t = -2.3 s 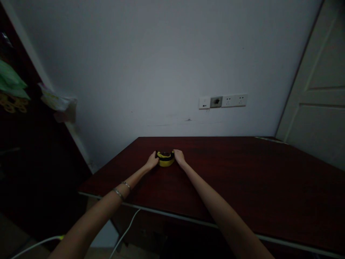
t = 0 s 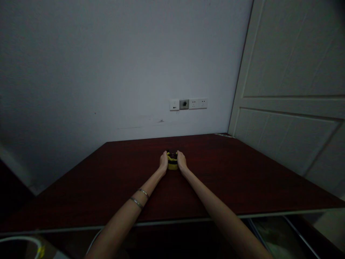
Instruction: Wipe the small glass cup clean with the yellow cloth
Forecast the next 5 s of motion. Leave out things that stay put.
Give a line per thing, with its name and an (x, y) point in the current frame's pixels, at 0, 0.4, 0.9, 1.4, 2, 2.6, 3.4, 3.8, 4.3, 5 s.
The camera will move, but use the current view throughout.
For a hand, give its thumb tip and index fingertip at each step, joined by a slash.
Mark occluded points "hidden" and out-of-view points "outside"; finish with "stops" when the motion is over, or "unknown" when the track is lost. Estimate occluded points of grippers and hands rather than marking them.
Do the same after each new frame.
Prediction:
yellow and black cloth: (172, 164) (173, 164) (173, 165) (173, 166) (170, 170) (173, 173) (190, 152) (176, 150) (177, 157) (173, 156)
left hand: (166, 151)/(171, 154) (168, 154)/(169, 152) (165, 154)/(167, 151) (162, 156)/(165, 153) (163, 158)/(164, 157) (172, 182)/(172, 165) (169, 159)/(164, 150) (177, 166)/(171, 150) (177, 166)/(172, 155) (177, 165)/(172, 156)
right hand: (178, 151)/(175, 153) (179, 152)/(175, 153) (179, 151)/(175, 154) (180, 153)/(180, 150) (178, 171)/(175, 169) (177, 178)/(176, 173) (188, 150)/(190, 147) (182, 150)/(174, 147) (184, 159)/(174, 155) (178, 155)/(173, 158)

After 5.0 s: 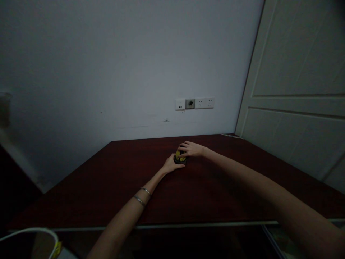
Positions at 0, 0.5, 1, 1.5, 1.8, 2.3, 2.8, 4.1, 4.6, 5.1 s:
yellow and black cloth: (180, 156) (181, 155) (181, 158) (185, 154) (188, 142) (187, 144) (180, 149) (181, 156) (179, 158) (175, 158)
left hand: (184, 166)/(179, 156) (184, 166)/(179, 156) (185, 166)/(179, 155) (185, 166)/(179, 156) (186, 167)/(175, 151) (166, 144)/(167, 143) (180, 146)/(179, 143) (181, 161)/(182, 154) (181, 159)/(180, 152) (183, 155)/(181, 154)
right hand: (185, 156)/(180, 158) (184, 154)/(179, 157) (186, 159)/(188, 160) (191, 155)/(190, 157) (189, 144)/(186, 144) (187, 144)/(186, 143) (179, 152)/(181, 147) (179, 168)/(184, 148) (179, 168)/(182, 155) (178, 168)/(182, 156)

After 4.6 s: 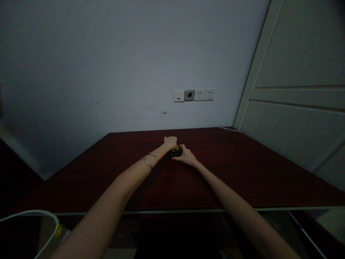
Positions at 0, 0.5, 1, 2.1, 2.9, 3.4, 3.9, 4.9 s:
yellow and black cloth: (175, 150) (171, 150) (177, 130) (181, 144) (176, 149) (175, 149) (179, 143) (187, 146)
left hand: (177, 151)/(176, 144) (178, 147)/(177, 146) (179, 125)/(176, 127) (177, 160)/(170, 142) (178, 158)/(174, 148) (178, 158)/(174, 147) (178, 158)/(174, 147) (170, 155)/(165, 144)
right hand: (174, 160)/(178, 147) (173, 159)/(178, 148) (182, 153)/(180, 141) (186, 146)/(180, 141) (181, 146)/(175, 149) (178, 153)/(179, 152) (183, 144)/(180, 146) (185, 144)/(182, 145)

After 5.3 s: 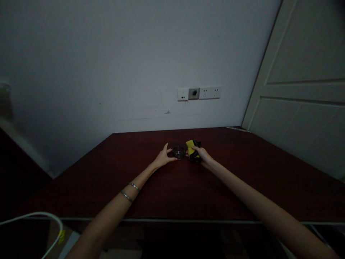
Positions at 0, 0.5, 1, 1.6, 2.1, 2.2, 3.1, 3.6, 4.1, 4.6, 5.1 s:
yellow and black cloth: (193, 150) (195, 144) (176, 146) (177, 146) (181, 148) (185, 142) (180, 149) (180, 150) (188, 138) (176, 144) (179, 143)
left hand: (177, 159)/(168, 142) (183, 159)/(170, 142) (183, 158)/(174, 145) (183, 158)/(175, 149) stops
right hand: (191, 147)/(188, 148) (191, 141)/(191, 142) (178, 151)/(174, 146) (178, 147)/(177, 140) (176, 148)/(177, 144) (181, 143)/(183, 141) (186, 151)/(179, 151) (182, 148)/(179, 150) (192, 140)/(187, 136) (182, 145)/(173, 143) (184, 144)/(177, 145)

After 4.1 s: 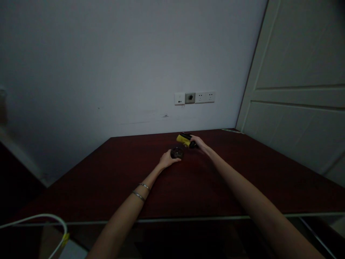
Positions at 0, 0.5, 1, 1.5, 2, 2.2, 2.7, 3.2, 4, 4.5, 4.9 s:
yellow and black cloth: (185, 140) (175, 147) (178, 146) (182, 148) (185, 151) (184, 153) (186, 141) (175, 144) (174, 146) (172, 150) (170, 153)
left hand: (181, 160)/(175, 152) (181, 161)/(175, 152) (181, 161)/(176, 153) (181, 161)/(175, 152) (181, 160)/(175, 152) (181, 160)/(175, 152) (176, 156)/(170, 145) (173, 141)/(171, 138) (172, 148)/(178, 145) (170, 152)/(176, 149) (171, 153)/(174, 154)
right hand: (190, 143)/(185, 139) (180, 147)/(171, 146) (182, 147)/(175, 147) (188, 149)/(181, 147) (188, 156)/(183, 151) (188, 157)/(183, 153) (190, 142)/(188, 138) (182, 147)/(184, 142) (177, 159)/(184, 143) stops

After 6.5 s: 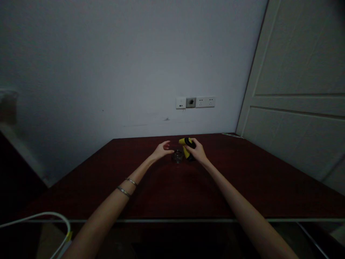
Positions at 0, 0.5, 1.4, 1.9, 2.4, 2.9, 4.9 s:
yellow and black cloth: (187, 147) (174, 156) (184, 155) (183, 158) (183, 150) (182, 153) (184, 151)
left hand: (174, 152)/(171, 142) (180, 162)/(176, 150) stops
right hand: (186, 146)/(186, 141) (178, 158)/(170, 154) (185, 156)/(180, 156) (186, 162)/(180, 160) (188, 151)/(180, 149) (186, 154)/(179, 152) (189, 150)/(180, 149)

